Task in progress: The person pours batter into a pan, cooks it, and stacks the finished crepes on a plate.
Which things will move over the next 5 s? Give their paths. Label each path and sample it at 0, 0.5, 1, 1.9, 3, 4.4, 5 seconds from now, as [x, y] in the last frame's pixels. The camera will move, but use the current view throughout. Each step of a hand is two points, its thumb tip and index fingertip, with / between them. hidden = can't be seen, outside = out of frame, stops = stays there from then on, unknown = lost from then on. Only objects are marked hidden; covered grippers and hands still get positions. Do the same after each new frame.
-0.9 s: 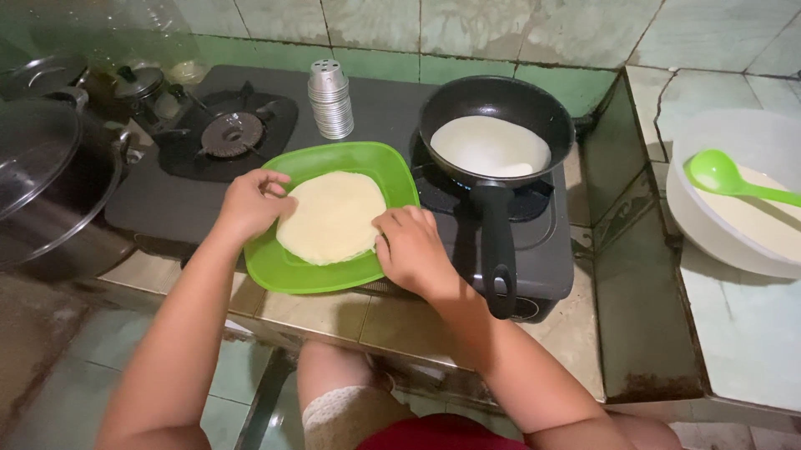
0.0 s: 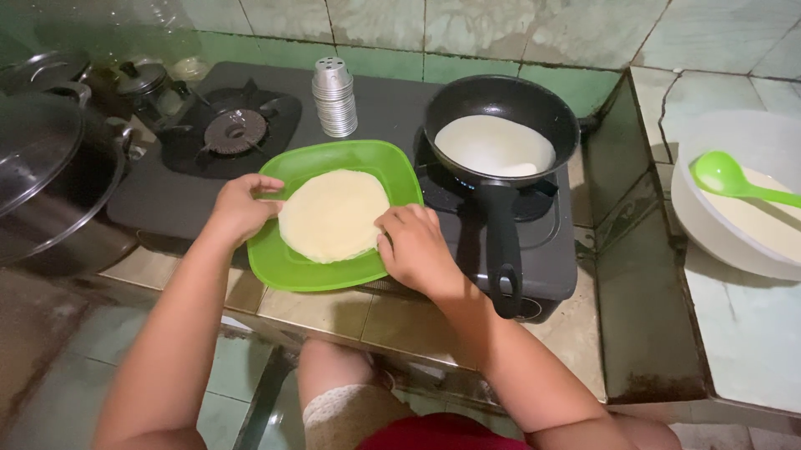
pale round cooked crepe: [333, 216] [327, 216] [331, 216] [332, 219] [315, 198] [339, 211] [340, 211]
left hand: [283, 207]/[280, 186] [290, 207]/[283, 188] [287, 201]/[282, 183] [286, 209]/[284, 209] [282, 147]/[287, 146] [326, 170]/[325, 167] [327, 164]/[329, 162]
right hand: [380, 238]/[378, 226] [352, 208]/[347, 197] [305, 195]/[287, 184] [299, 184]/[302, 179] [321, 144]/[324, 137] [363, 185]/[368, 162] [371, 181]/[377, 159]

